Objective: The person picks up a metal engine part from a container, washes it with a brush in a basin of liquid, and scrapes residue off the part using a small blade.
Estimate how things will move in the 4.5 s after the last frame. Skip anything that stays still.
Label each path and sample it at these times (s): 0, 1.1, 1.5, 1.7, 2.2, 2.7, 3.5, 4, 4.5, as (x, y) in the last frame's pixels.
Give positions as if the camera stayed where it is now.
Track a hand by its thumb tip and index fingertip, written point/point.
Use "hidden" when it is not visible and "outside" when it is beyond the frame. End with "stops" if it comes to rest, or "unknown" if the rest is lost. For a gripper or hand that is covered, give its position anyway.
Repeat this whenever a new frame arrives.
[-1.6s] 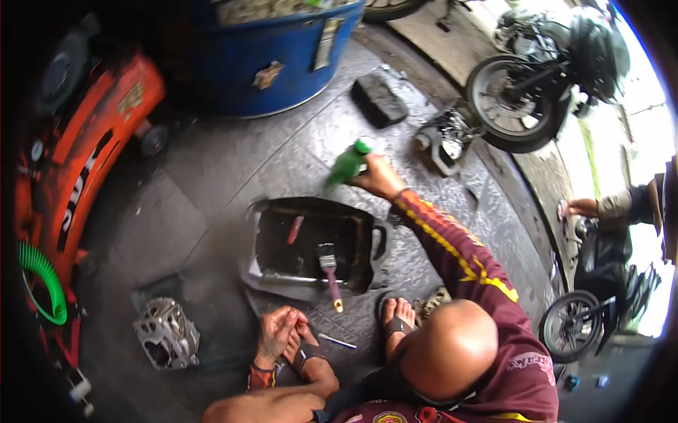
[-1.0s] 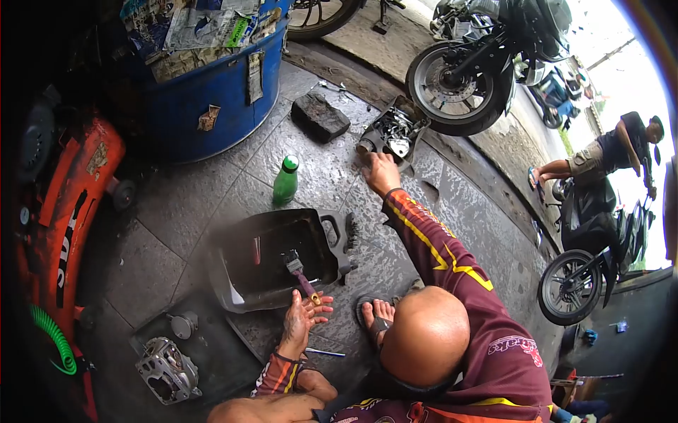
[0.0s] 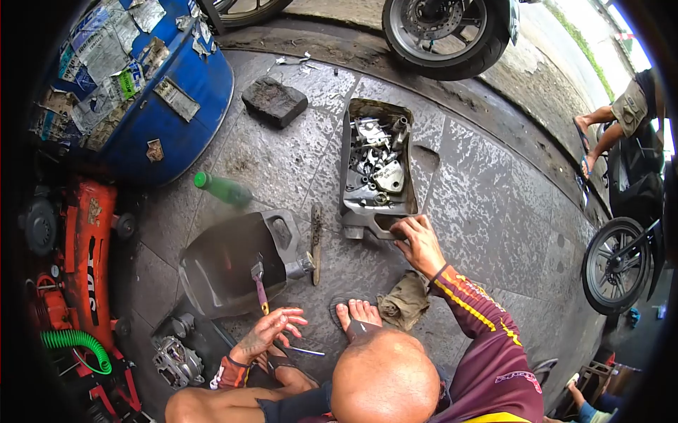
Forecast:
cut-open jerrycan of metal parts: (378, 167) (384, 204) stops
small metal engine cover: (389, 177) (394, 201) (391, 214) (365, 231) (198, 301) (196, 297) (221, 282) (230, 284) (233, 280)
paintbrush with maroon handle: (261, 288) (261, 288) (261, 288) (261, 288) (261, 288) (236, 281) (231, 255) (239, 260) (229, 267)
left hand: (286, 317)/(301, 311) (284, 324)/(299, 314) (282, 331)/(300, 319) (280, 323)/(304, 310) (182, 304)/(199, 276) (174, 291)/(196, 277) (203, 270)/(221, 266) (216, 270)/(232, 268) (230, 283)/(230, 285)
right hand: (398, 242)/(396, 228) (393, 214)/(390, 205) (408, 227)/(402, 217) (386, 242)/(378, 238) (234, 309)/(211, 302) (249, 282)/(237, 275) (226, 266)/(224, 259) (240, 262)/(237, 254) (231, 276)/(228, 268)

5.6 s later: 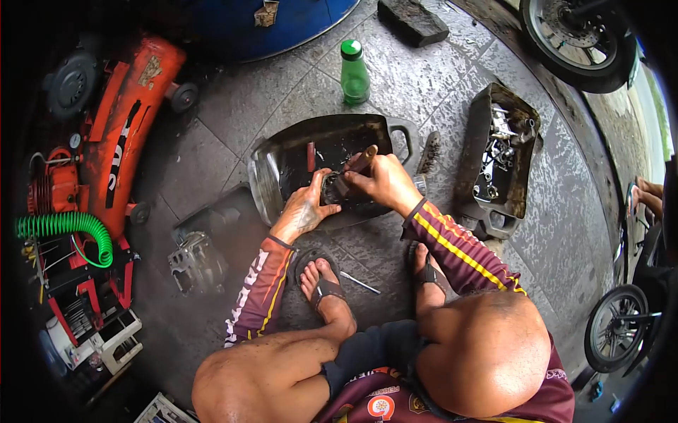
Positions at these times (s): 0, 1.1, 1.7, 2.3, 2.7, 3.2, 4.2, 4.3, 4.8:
paintbrush with maroon handle: (357, 165) (356, 158) (354, 160) (345, 158) (347, 157) (358, 148) (350, 157) (348, 161) (357, 156)
right hand: (349, 176)/(349, 169) (348, 170)/(349, 163) (348, 168)/(350, 159) (345, 165)/(347, 157) (345, 167)/(346, 158) (350, 160)/(353, 153) (344, 172)/(349, 166) (344, 172)/(349, 166) (355, 166)/(360, 157)

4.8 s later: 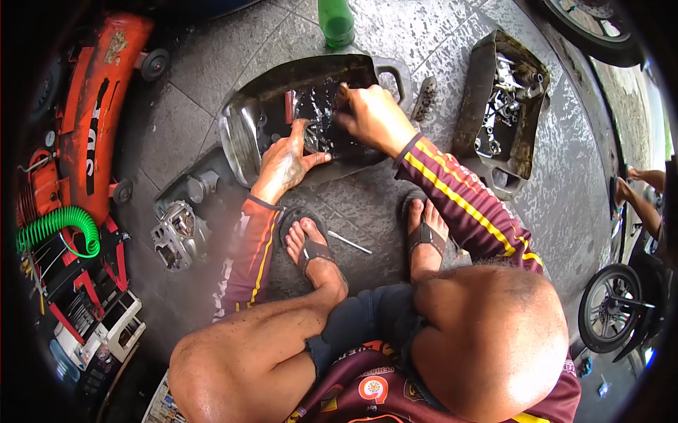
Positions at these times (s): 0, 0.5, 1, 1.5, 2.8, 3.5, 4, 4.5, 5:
small metal engine cover: (316, 137) (316, 137) (313, 144) (308, 144) (307, 145) (307, 148) (304, 142) (309, 147) (310, 144)
paintbrush with maroon handle: (340, 103) (334, 113) (330, 126) (334, 116) (325, 106) (324, 113) (328, 113) (328, 108) (323, 109)
left hand: (326, 159)/(303, 121) (324, 158)/(306, 121) (302, 140)/(300, 136) (294, 142)/(289, 134) (295, 146)/(286, 138) (293, 145)/(286, 137) (292, 147)/(280, 140) (296, 146)/(284, 140) (297, 147)/(286, 140)
right hand: (338, 114)/(344, 104) (329, 131)/(333, 121) (325, 143)/(326, 131) (331, 128)/(333, 118) (321, 120)/(323, 110) stops

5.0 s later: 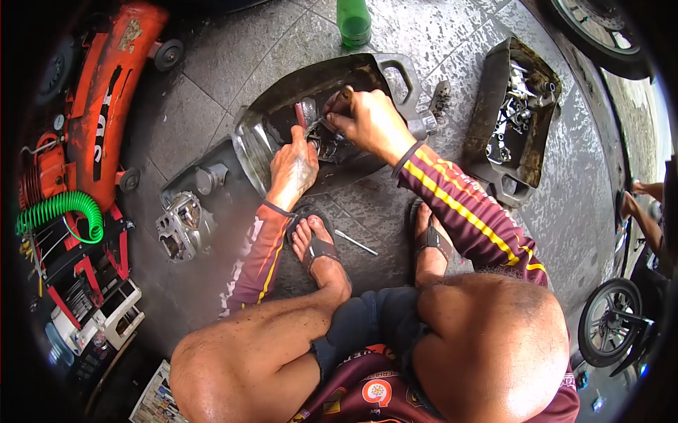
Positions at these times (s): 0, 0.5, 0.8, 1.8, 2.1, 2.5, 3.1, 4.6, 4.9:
paintbrush with maroon handle: (338, 107) (330, 123) (341, 104) (347, 96) (334, 109) (339, 111) (328, 119) (336, 127) (347, 113)
left hand: (310, 144)/(299, 136) (306, 141)/(296, 133) (307, 141)/(297, 132) (314, 147)/(303, 137) (301, 142)/(288, 135) (303, 144)/(290, 135) (304, 145)/(292, 137) (305, 154)/(298, 134) (330, 164)/(311, 134)
right hand: (334, 120)/(337, 112) (325, 128)/(325, 120) (333, 113)/(333, 104) (341, 106)/(343, 97) (331, 114)/(331, 104) (330, 125)/(331, 116) (325, 125)/(324, 116) (336, 133)/(334, 124) (343, 121)/(342, 113)

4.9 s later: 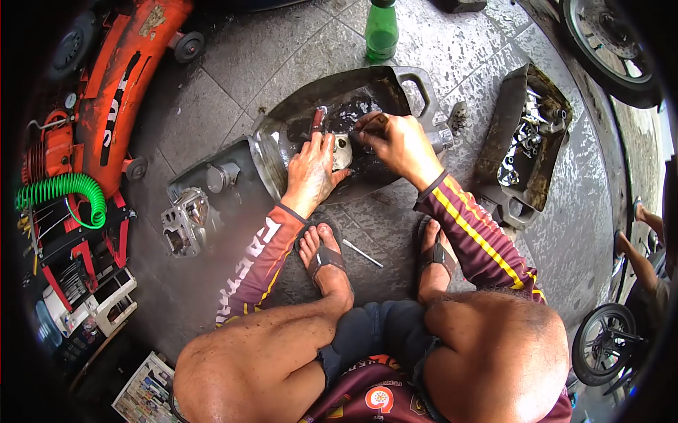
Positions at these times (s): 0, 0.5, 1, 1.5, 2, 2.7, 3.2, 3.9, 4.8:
small metal engine cover: (338, 151) (331, 150) (312, 138) (320, 156) (318, 154) (305, 141) (304, 139) (305, 143) (304, 147)
paintbrush with maroon handle: (370, 127) (380, 116) (371, 120) (348, 133) (345, 131) (358, 115) (337, 142) (330, 148) (343, 138)
left hand: (345, 174)/(330, 143) (336, 164)/(324, 129) (289, 122)/(316, 117) (285, 124)/(329, 122) (286, 125)/(329, 117) (271, 126)/(302, 109) (263, 121)/(302, 112) (264, 126)/(299, 117) (259, 131)/(295, 119)
right hand: (365, 134)/(364, 126) (376, 123)/(376, 113) (356, 124)/(353, 115) (340, 140)/(337, 132) (332, 143)/(334, 135) (351, 125)/(351, 116) (327, 152)/(326, 145) (326, 157)/(322, 146) (331, 151)/(329, 141)

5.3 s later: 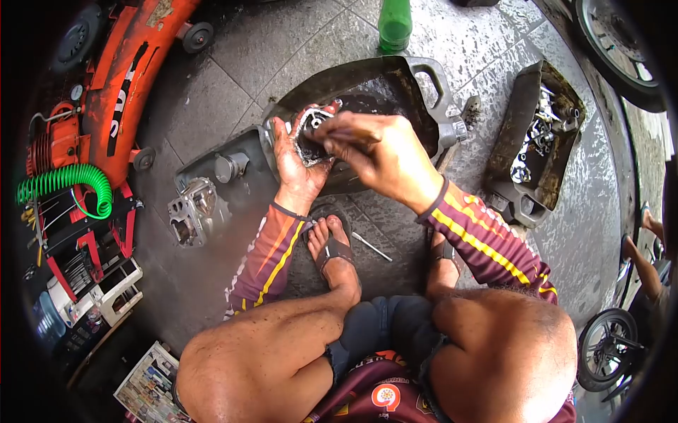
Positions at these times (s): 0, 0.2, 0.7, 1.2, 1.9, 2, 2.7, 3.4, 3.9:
small metal engine cover: (315, 136) (322, 143) (320, 145) (314, 146) (319, 151) (319, 152) (324, 150) (329, 156) (321, 146)
paintbrush with maroon handle: (339, 135) (339, 126) (342, 131) (334, 141) (345, 142) (335, 145) (335, 140) (345, 125) (368, 118)
left hand: (268, 118)/(309, 105) (267, 122)/(311, 111) (263, 128)/(312, 115) (261, 130)/(308, 116) (277, 132)/(324, 124) (277, 132)/(324, 124) (276, 126)/(330, 122) (284, 121)/(332, 124) (292, 116)/(319, 118)
right hand: (333, 149)/(324, 135) (333, 142)/(327, 130) (335, 149)/(329, 135) (330, 158)/(326, 146) (338, 157)/(326, 144) (336, 157)/(325, 144) (333, 156)/(326, 144) (344, 139)/(339, 130) (358, 126)/(355, 117)

